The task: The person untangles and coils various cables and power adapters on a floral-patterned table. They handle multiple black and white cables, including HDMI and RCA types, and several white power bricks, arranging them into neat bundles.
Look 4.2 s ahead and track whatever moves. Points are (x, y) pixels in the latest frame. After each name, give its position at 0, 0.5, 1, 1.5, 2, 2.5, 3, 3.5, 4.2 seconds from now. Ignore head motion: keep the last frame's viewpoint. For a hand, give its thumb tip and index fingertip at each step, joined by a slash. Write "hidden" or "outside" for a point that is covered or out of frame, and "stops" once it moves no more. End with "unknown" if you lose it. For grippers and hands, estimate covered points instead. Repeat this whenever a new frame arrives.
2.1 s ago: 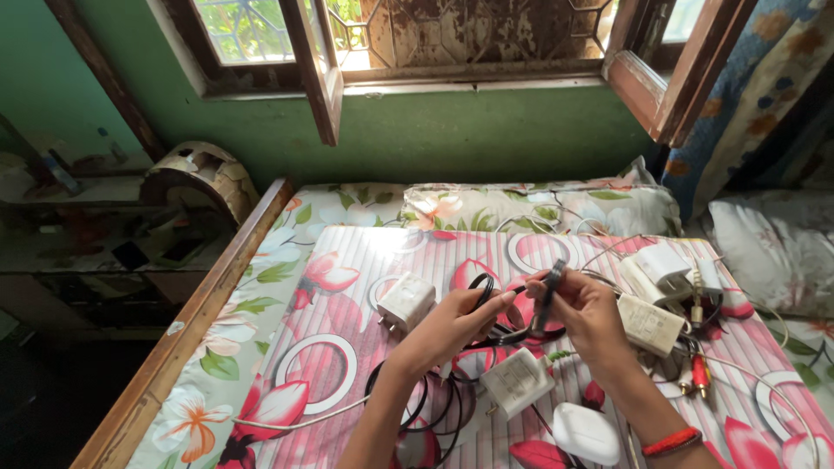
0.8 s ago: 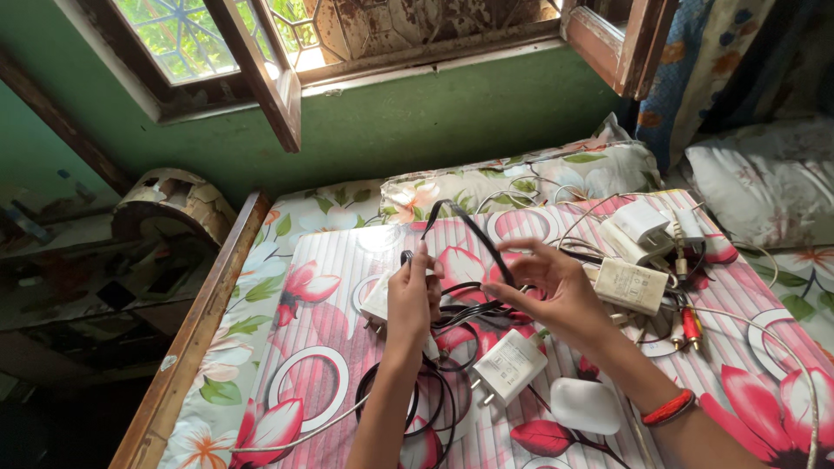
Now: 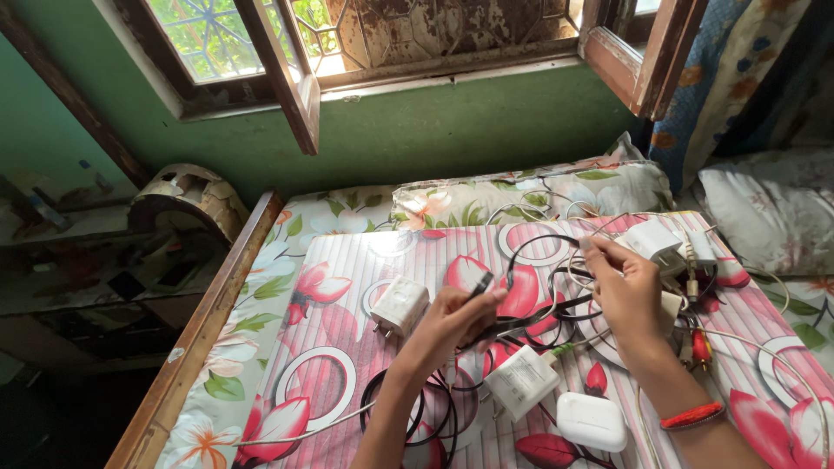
black RCA cable: (515, 289) (490, 285) (483, 292) (483, 295) (483, 295) (485, 294) (484, 298) (490, 295) (513, 310)
left hand: (498, 296)/(478, 337) (450, 262)/(477, 291) (425, 262)/(433, 297) (436, 264)/(443, 298) (445, 266)/(453, 291) (439, 258)/(457, 269) (455, 262)/(502, 296) (454, 270)/(485, 278) (508, 310)/(540, 315)
right hand: (586, 245)/(578, 243) (579, 254)/(570, 264) (595, 241)/(594, 255) (574, 248)/(570, 252) (582, 262)/(598, 286) (577, 243)/(560, 271) (560, 264)/(549, 237) (585, 253)/(576, 229) (569, 259)/(563, 236)

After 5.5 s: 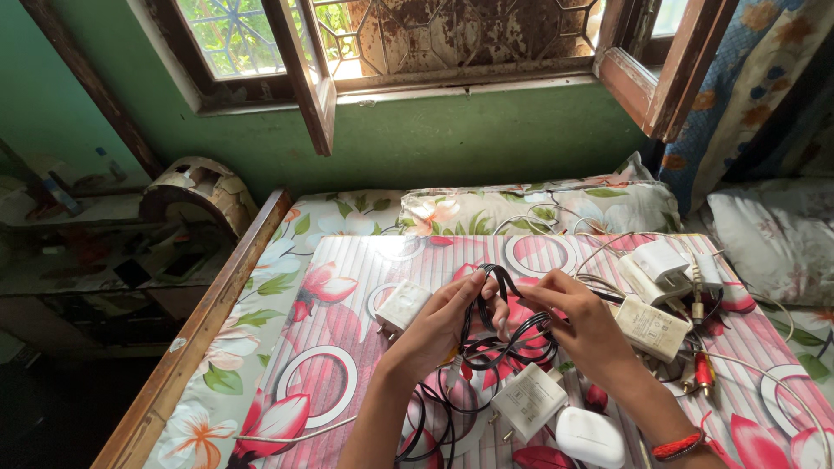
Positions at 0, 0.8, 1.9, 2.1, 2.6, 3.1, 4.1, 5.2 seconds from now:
black RCA cable: (498, 310) (429, 268) (489, 283) (493, 283) (490, 284) (477, 283) (469, 275) (492, 274)
left hand: (476, 274)/(489, 301) (353, 246)/(369, 247) (496, 291)/(492, 265) (515, 318)/(501, 286) (484, 298)/(483, 292) (487, 298)/(480, 264) (472, 265)/(472, 283) (521, 333)/(505, 286)
right hand: (549, 323)/(518, 286) (544, 291)/(540, 286) (550, 306)/(532, 288) (548, 306)/(534, 295) (540, 306)/(526, 273) (634, 262)/(592, 248) (524, 313)/(520, 294) (562, 274)/(549, 271)

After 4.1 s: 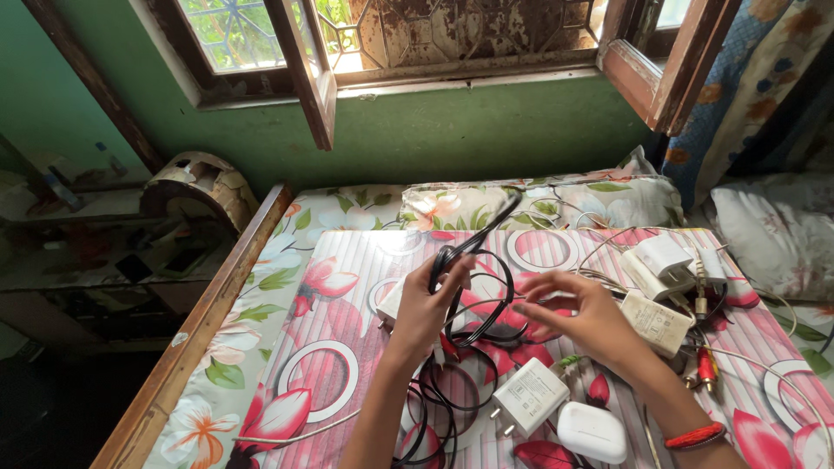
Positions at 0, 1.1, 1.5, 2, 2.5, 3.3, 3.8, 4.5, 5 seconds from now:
black RCA cable: (467, 271) (489, 270) (488, 272) (464, 265) (466, 268) (444, 273) (468, 276) (475, 277) (450, 269)
left hand: (470, 261)/(470, 279) (518, 328)/(503, 281) (503, 292)/(498, 300) (464, 258)/(474, 277) (475, 267)/(483, 270) (469, 270)/(473, 272) (493, 291)/(500, 293) (506, 301)/(509, 285) (476, 270)/(491, 275)
right hand: (522, 308)/(519, 289) (560, 269)/(548, 266) (565, 261)/(551, 258) (504, 330)/(492, 313) (491, 340)/(480, 314) (520, 303)/(513, 297) (527, 295)/(522, 283) (527, 301)/(517, 292) (536, 297)/(532, 287)

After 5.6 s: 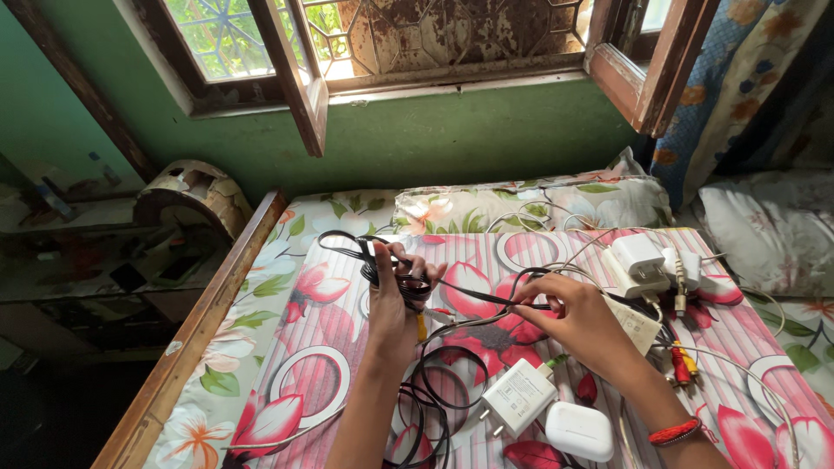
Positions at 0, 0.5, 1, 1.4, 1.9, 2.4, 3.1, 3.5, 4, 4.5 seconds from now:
black RCA cable: (404, 276) (401, 274) (460, 287) (456, 284) (450, 281) (457, 285) (458, 285) (438, 276) (387, 278) (424, 278)
left hand: (376, 251)/(403, 262) (400, 249)/(418, 269) (506, 321)/(493, 283) (491, 294)/(481, 315) (476, 280)/(477, 301) (500, 298)/(482, 302) (503, 299)/(491, 295) (481, 283)/(474, 282) (368, 254)/(379, 249) (441, 278)/(456, 289)
right hand: (519, 310)/(520, 303) (518, 317)/(517, 309) (520, 310)/(518, 299) (533, 304)/(527, 286) (539, 297)/(536, 282) (539, 298)/(535, 284) (549, 283)/(543, 266) (551, 301)/(551, 280) (545, 310)/(544, 275) (535, 295)/(551, 238)

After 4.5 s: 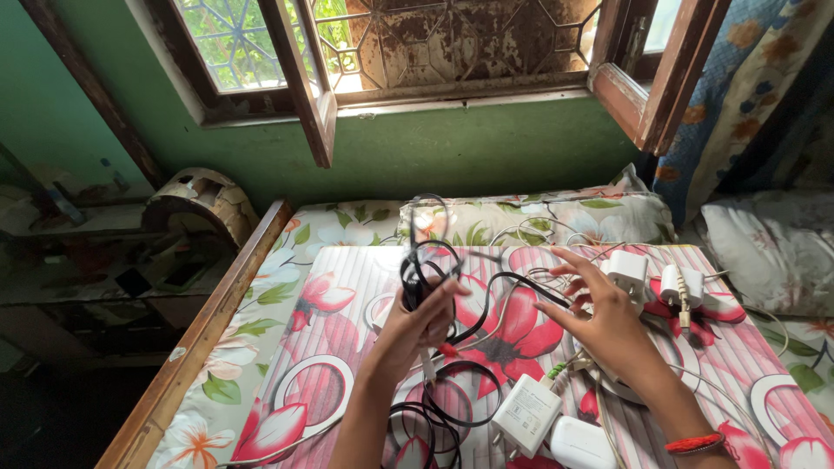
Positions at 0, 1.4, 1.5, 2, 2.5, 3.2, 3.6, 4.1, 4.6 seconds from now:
black RCA cable: (430, 287) (424, 282) (428, 283) (465, 301) (427, 286) (403, 284) (407, 288) (413, 288) (430, 282)
left hand: (446, 287)/(461, 298) (437, 264)/(446, 266) (445, 272)/(455, 257) (494, 317)/(510, 308) (444, 274)/(455, 292) (366, 261)/(393, 295) (359, 262)/(390, 297) (379, 262)/(407, 294) (440, 265)/(445, 304)
right hand: (540, 307)/(555, 250) (554, 289)/(541, 288) (550, 293)/(536, 289) (524, 336)/(508, 328) (508, 340)/(497, 335) (481, 364)/(469, 308) (470, 377)/(458, 361) (483, 374)/(459, 319) (490, 347)/(473, 331)

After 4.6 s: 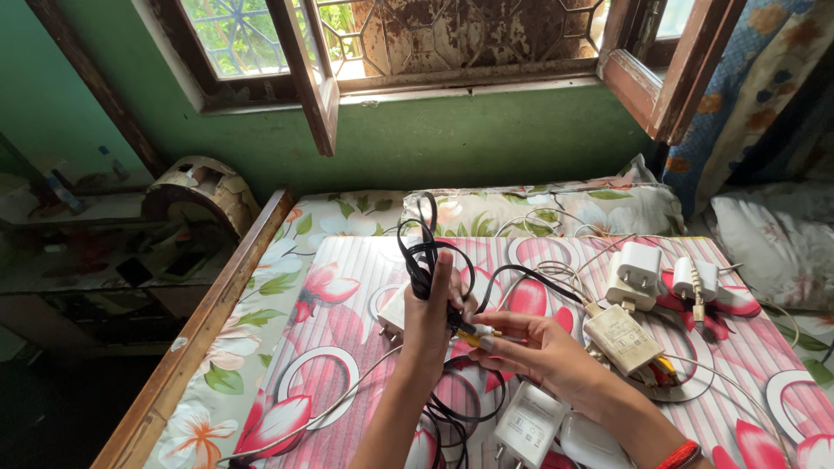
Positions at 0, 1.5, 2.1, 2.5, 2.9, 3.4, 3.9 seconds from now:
black RCA cable: (433, 274) (470, 295) (474, 301) (478, 298) (466, 290) (455, 289) (494, 307)
left hand: (444, 256)/(448, 296) (503, 309)/(497, 315) (501, 304)/(515, 305) (517, 305)/(502, 320) (496, 280)/(485, 293) (481, 276)/(486, 299) (526, 326)/(515, 295)
right hand: (494, 339)/(476, 323) (518, 308)/(504, 286) (544, 286)/(542, 253) (564, 272)/(555, 250) (537, 290)/(521, 280) (503, 318)/(498, 322) (531, 290)/(526, 261)

